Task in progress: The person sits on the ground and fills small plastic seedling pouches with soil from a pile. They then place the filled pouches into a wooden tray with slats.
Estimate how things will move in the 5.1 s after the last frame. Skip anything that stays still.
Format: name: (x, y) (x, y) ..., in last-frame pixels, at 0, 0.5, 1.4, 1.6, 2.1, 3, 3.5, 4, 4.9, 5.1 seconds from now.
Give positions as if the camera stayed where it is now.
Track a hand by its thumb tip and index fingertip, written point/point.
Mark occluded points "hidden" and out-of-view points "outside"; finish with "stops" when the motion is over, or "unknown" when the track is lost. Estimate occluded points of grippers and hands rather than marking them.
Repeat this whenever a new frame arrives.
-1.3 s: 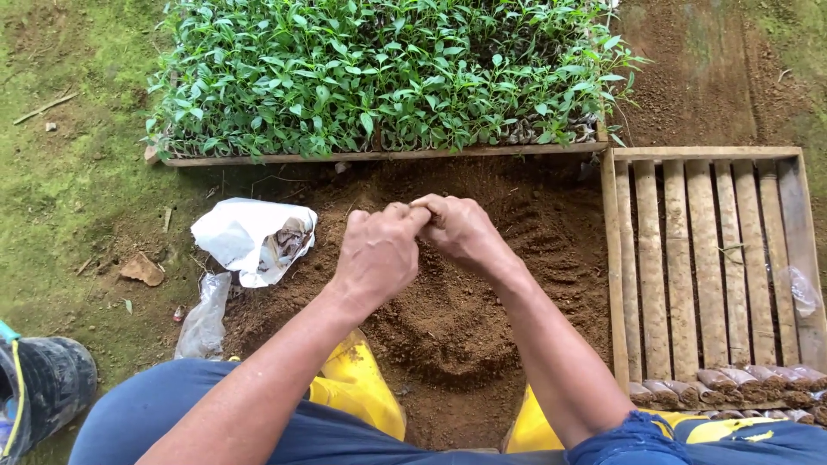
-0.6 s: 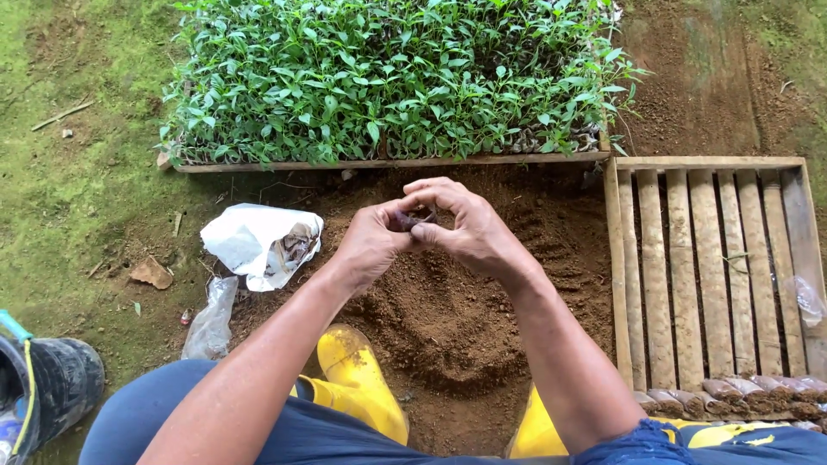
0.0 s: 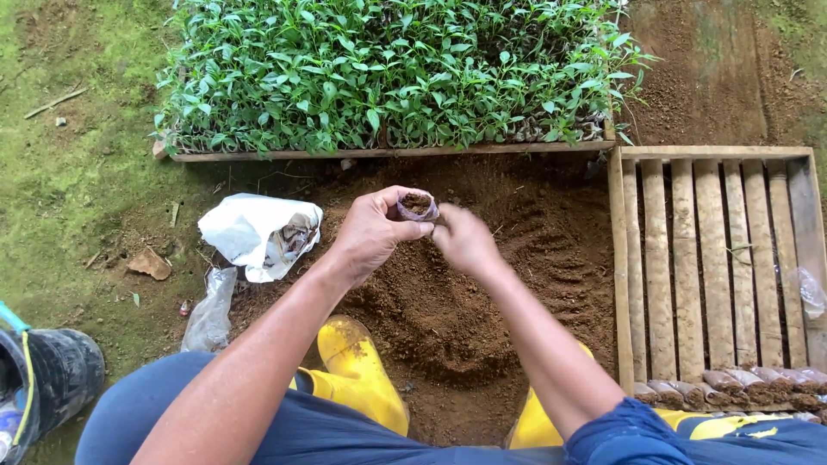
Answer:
small soil-filled plastic seedling pouch: (416, 207) (419, 211) (436, 241) (435, 242) (437, 240) (417, 208) (421, 213) (414, 223) (724, 367) (704, 378)
left hand: (431, 234)/(427, 197) (431, 235)/(427, 200) (444, 268)/(448, 238) (448, 267)/(450, 237) (453, 266)/(449, 240) (438, 223)/(434, 188) (425, 236)/(429, 171) (425, 257)/(425, 174) (399, 239)/(395, 189) (405, 240)/(401, 191)
right hand: (436, 238)/(435, 217) (430, 272)/(430, 282) (465, 153)/(456, 204) (467, 152)/(455, 208) (454, 158)/(439, 211) (453, 214)/(400, 196) (428, 232)/(418, 189) (417, 233)/(433, 221) (719, 361)/(721, 362) (708, 371)/(704, 368)

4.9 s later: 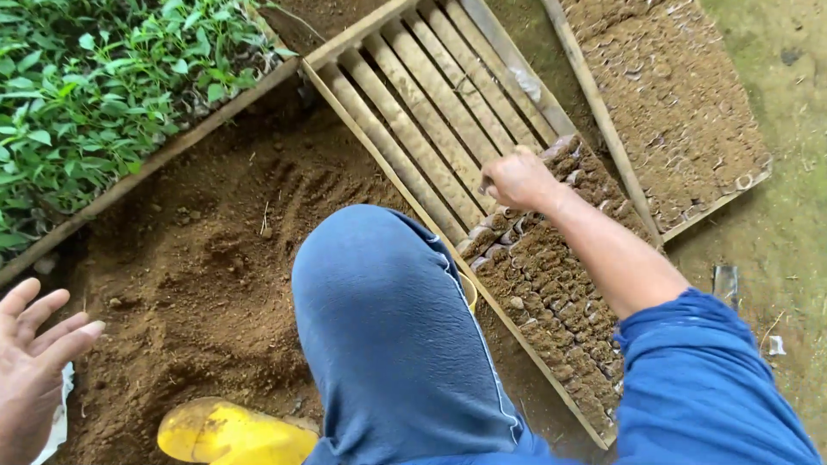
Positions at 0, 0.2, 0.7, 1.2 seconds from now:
small soil-filled plastic seedling pouch: (490, 191) (492, 206) stops
left hand: (94, 328)/(36, 283) (98, 325)/(46, 280) (114, 326)/(62, 284) (94, 333)/(42, 288)
right hand: (484, 190)/(487, 189) (491, 199)/(488, 199) (513, 211)/(483, 203) (527, 200)/(486, 186)

